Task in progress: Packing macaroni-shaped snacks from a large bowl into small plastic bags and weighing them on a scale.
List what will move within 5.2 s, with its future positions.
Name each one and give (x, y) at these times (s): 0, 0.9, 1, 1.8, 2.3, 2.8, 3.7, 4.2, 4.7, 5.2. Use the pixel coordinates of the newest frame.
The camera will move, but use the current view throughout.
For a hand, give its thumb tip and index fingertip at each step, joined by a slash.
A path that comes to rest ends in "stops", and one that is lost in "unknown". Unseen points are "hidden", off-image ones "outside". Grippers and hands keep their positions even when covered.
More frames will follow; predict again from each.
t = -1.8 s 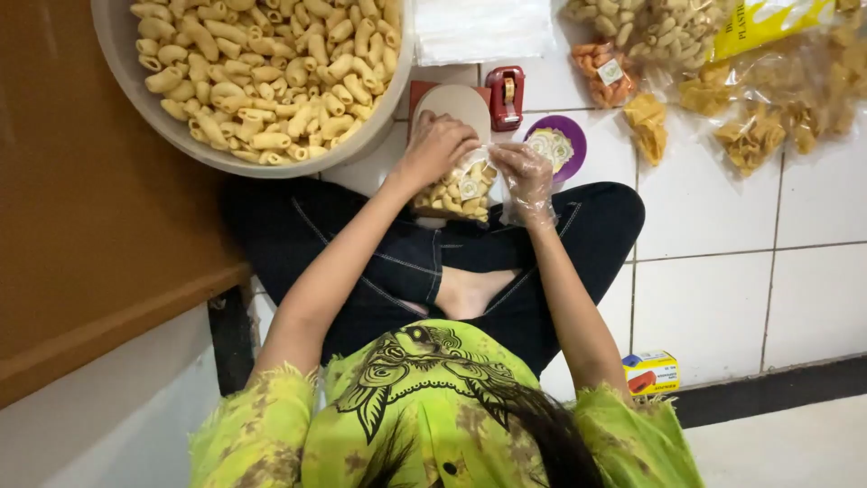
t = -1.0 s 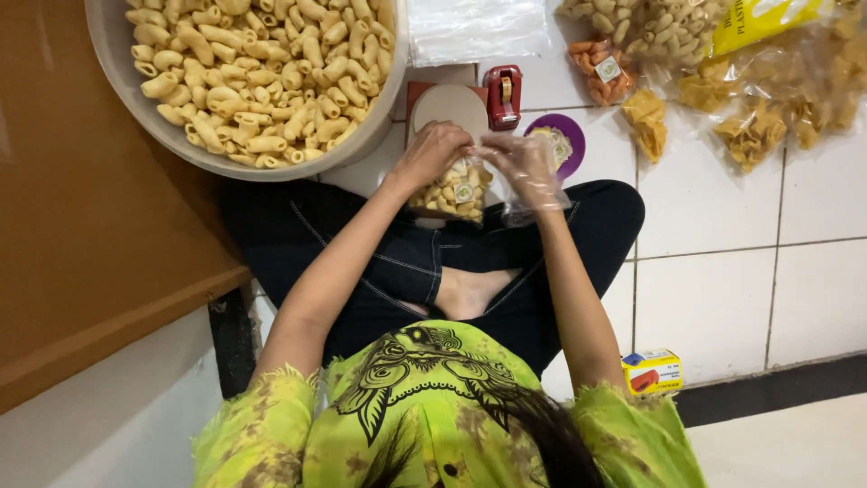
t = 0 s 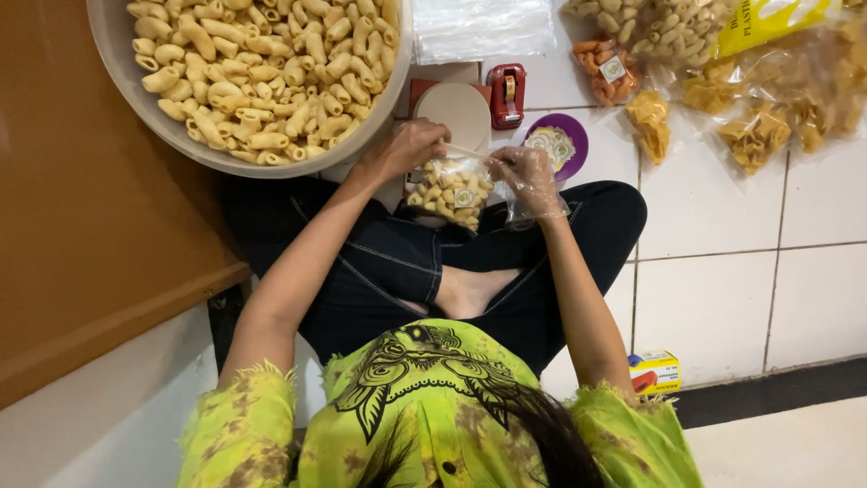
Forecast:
left hand: (450, 153)/(445, 143) (460, 154)/(456, 141) (464, 155)/(458, 150) (460, 155)/(450, 156) (440, 148)/(427, 152) (431, 147)/(425, 155) (438, 156)/(430, 146) (433, 160)/(428, 151) stops
right hand: (490, 164)/(487, 163) (493, 162)/(487, 161) (490, 162)/(485, 162) (476, 160)/(474, 156) (488, 167)/(484, 164) (497, 164)/(492, 165) (474, 151)/(476, 146) (543, 106)/(537, 95) (507, 99)/(521, 106) (510, 102)/(522, 101)

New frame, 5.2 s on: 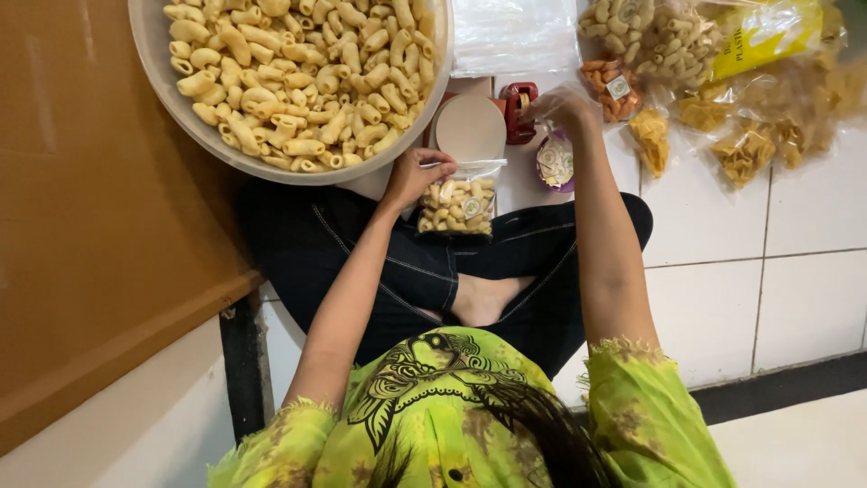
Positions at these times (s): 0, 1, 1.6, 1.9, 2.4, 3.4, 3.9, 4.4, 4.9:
small purple bowl of labels: (558, 161) (558, 161) (569, 161) (587, 157) stops
right hand: (525, 117)/(535, 117) (525, 137)/(533, 137) (566, 145)/(570, 122) (608, 140)/(610, 137) (528, 114)/(536, 128) (526, 138)/(532, 139) (614, 89)/(578, 93) (517, 121)/(531, 140) (528, 121)/(529, 122)

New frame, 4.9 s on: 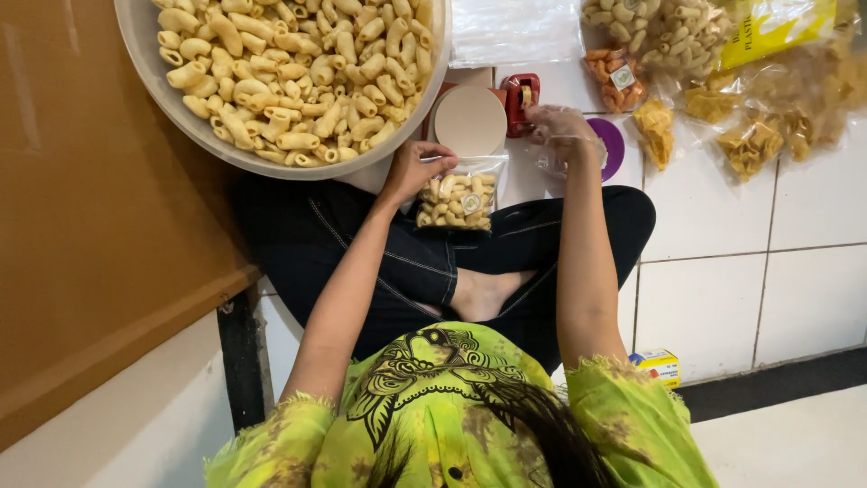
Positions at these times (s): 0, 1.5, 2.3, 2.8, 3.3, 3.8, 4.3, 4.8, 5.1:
right hand: (529, 111)/(530, 112) (526, 129)/(526, 140) (524, 132)/(526, 139) (529, 129)/(527, 141) (524, 137)/(524, 143) (507, 152)/(517, 150) (454, 159)/(465, 156) (456, 167)/(461, 165) (457, 170)/(464, 165)

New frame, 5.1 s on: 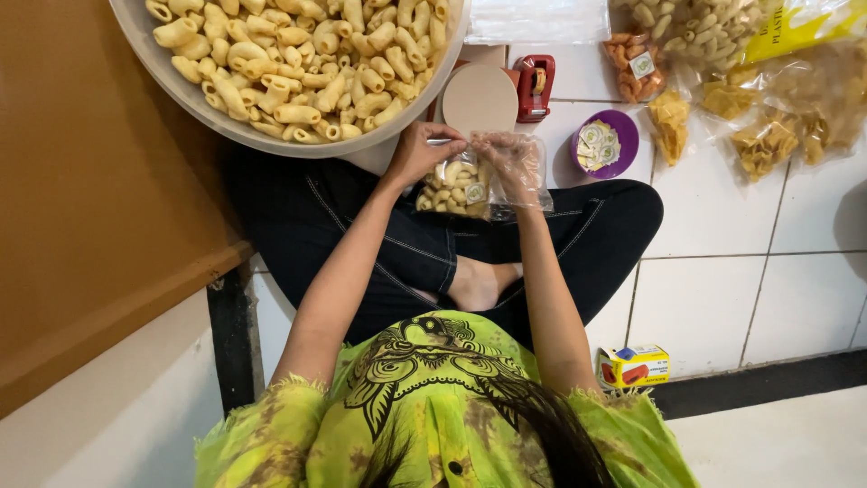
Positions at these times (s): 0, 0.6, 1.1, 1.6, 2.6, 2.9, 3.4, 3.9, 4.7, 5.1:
right hand: (470, 148)/(477, 142) (465, 133)/(480, 130) (469, 145)/(479, 135) (512, 145)/(554, 127) (503, 156)/(514, 121) (487, 160)/(496, 146) (496, 152)/(494, 124) (466, 155)/(478, 130) (488, 152)/(504, 118) (486, 147)/(507, 113)

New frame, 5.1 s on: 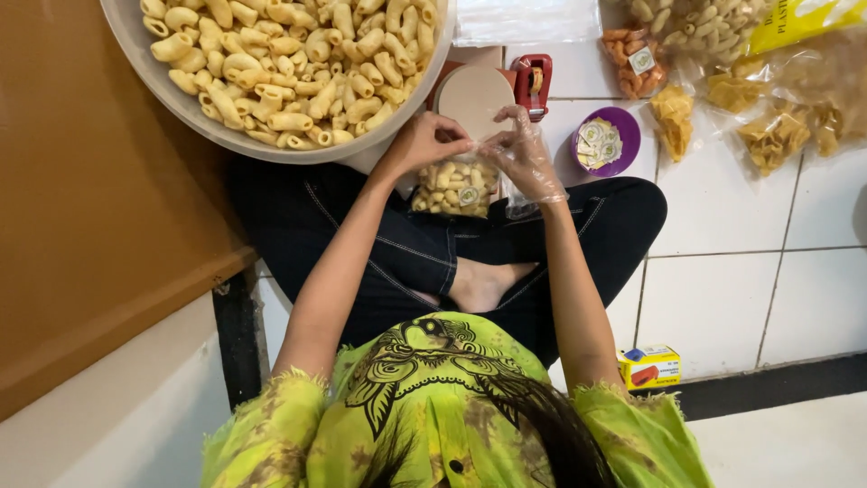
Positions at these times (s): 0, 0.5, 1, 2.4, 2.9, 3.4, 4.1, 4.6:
right hand: (479, 150)/(498, 116) (477, 149)/(496, 115) (480, 150)/(498, 117) (486, 146)/(502, 107) (485, 148)/(503, 111) (482, 155)/(501, 116) (516, 139)/(539, 91) (500, 145)/(528, 96)

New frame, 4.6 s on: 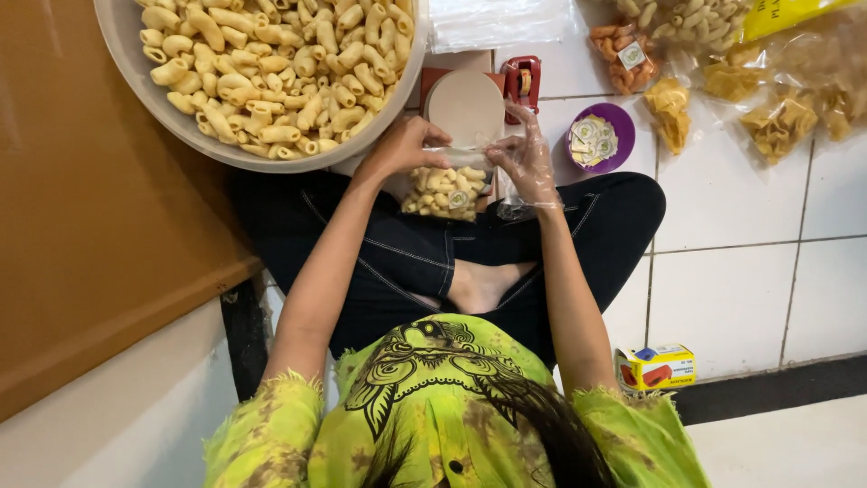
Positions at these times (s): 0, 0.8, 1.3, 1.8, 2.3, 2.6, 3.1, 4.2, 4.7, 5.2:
small clear bag of macaroni snacks: (446, 187) (446, 187) (441, 188) (447, 188) (450, 184) (494, 187) (721, 67) (719, 91) stops
left hand: (446, 166)/(447, 148) (454, 140)/(458, 142) (459, 158)/(454, 156) (454, 160)/(452, 156) (448, 142)/(445, 146) (422, 131)/(430, 136) (422, 144)/(425, 147) (415, 146)/(419, 148) (453, 140)/(459, 123) (501, 18)/outside
right hand: (487, 149)/(512, 100) (487, 155)/(511, 101) (484, 157)/(510, 102) (486, 155)/(510, 101) (497, 152)/(523, 96) (534, 155)/(570, 96) (764, 43)/outside (829, 26)/outside outside outside

